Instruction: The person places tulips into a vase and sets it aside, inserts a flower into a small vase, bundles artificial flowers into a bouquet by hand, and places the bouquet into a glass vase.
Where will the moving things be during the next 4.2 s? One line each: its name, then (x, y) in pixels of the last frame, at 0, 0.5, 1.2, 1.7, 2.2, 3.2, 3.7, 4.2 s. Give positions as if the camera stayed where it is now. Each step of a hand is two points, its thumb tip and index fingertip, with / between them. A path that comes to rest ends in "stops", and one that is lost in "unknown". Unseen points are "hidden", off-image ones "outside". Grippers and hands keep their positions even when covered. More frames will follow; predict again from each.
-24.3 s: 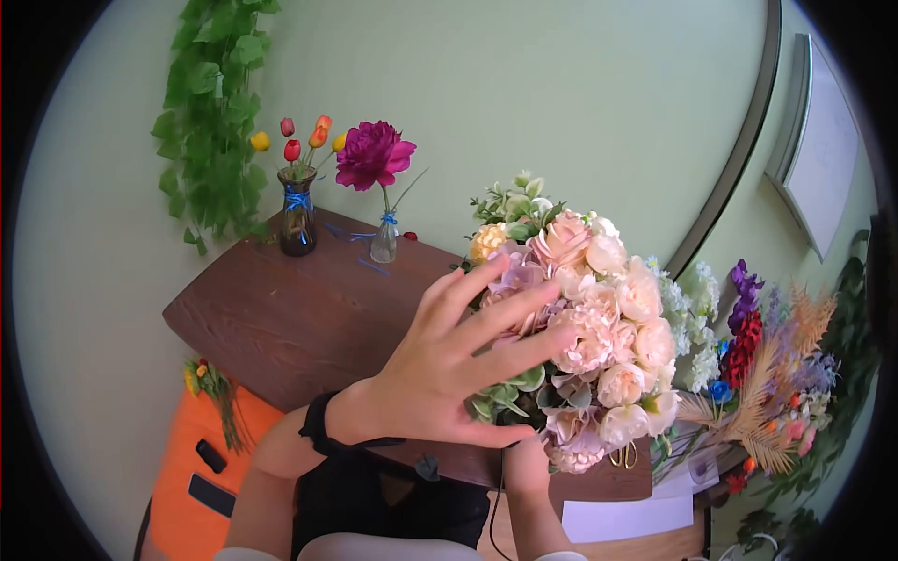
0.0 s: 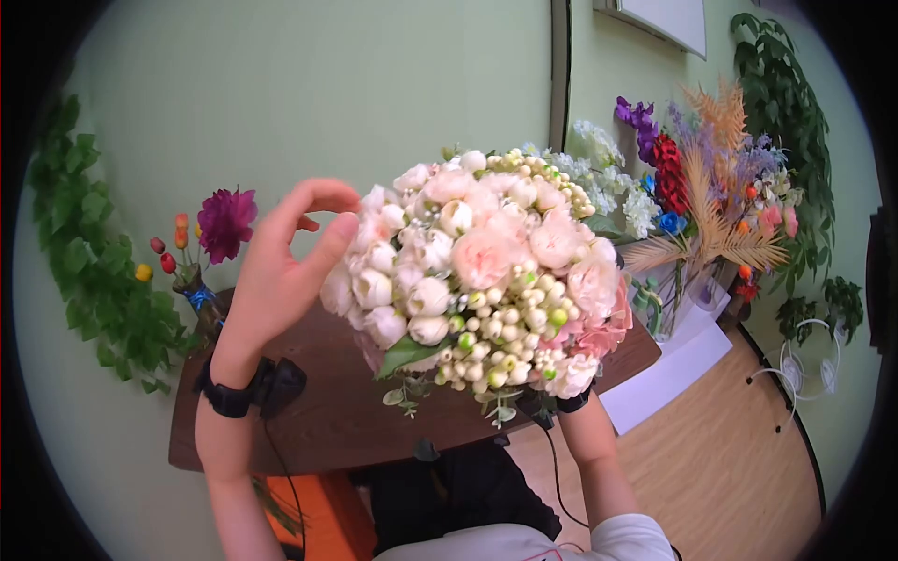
pink and white flower bouquet: hidden hidden (462, 92) (390, 101) (384, 108) (381, 141) (384, 156) (392, 200)
left hand: (355, 224)/(351, 204) (386, 224)/(402, 167) (418, 272)/(395, 204) (413, 228)/(408, 226) (407, 208)/(402, 215) (406, 247)/(409, 248) (407, 248)/(406, 245) (405, 287)/(402, 262)

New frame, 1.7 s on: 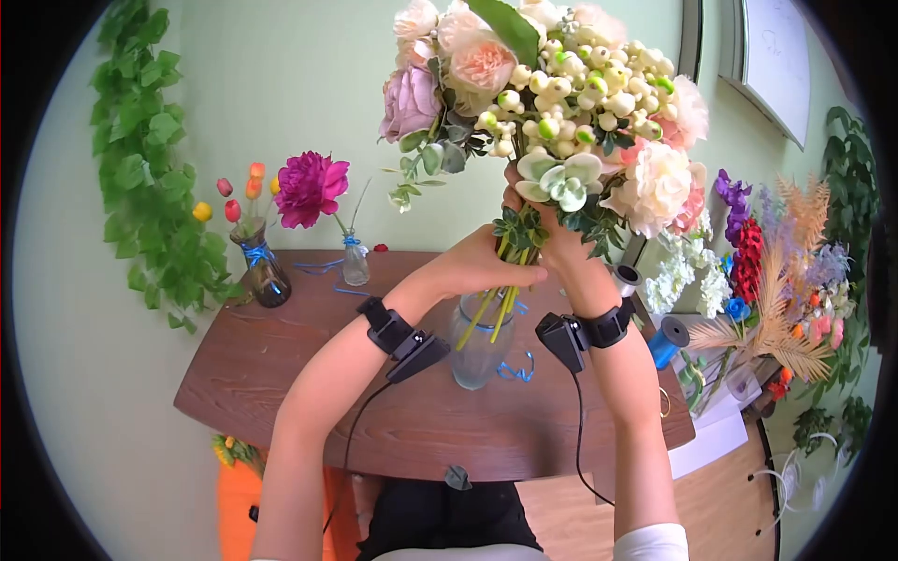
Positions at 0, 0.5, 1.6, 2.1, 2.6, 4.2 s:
pink and white flower bouquet: (544, 123) (534, 128) (518, 161) (512, 175) (497, 219) (480, 270)
left hand: (544, 274)/(533, 265) (534, 245)/(526, 249) (516, 281)/(517, 282) (515, 281)/(512, 277) (493, 316)/(497, 289) (468, 331)/(474, 317)
right hand: (517, 198)/(520, 193) (517, 177)/(517, 181) (534, 251)/(527, 244) (507, 243)/(502, 236) (512, 281)/(506, 265) (518, 331)/(511, 315)

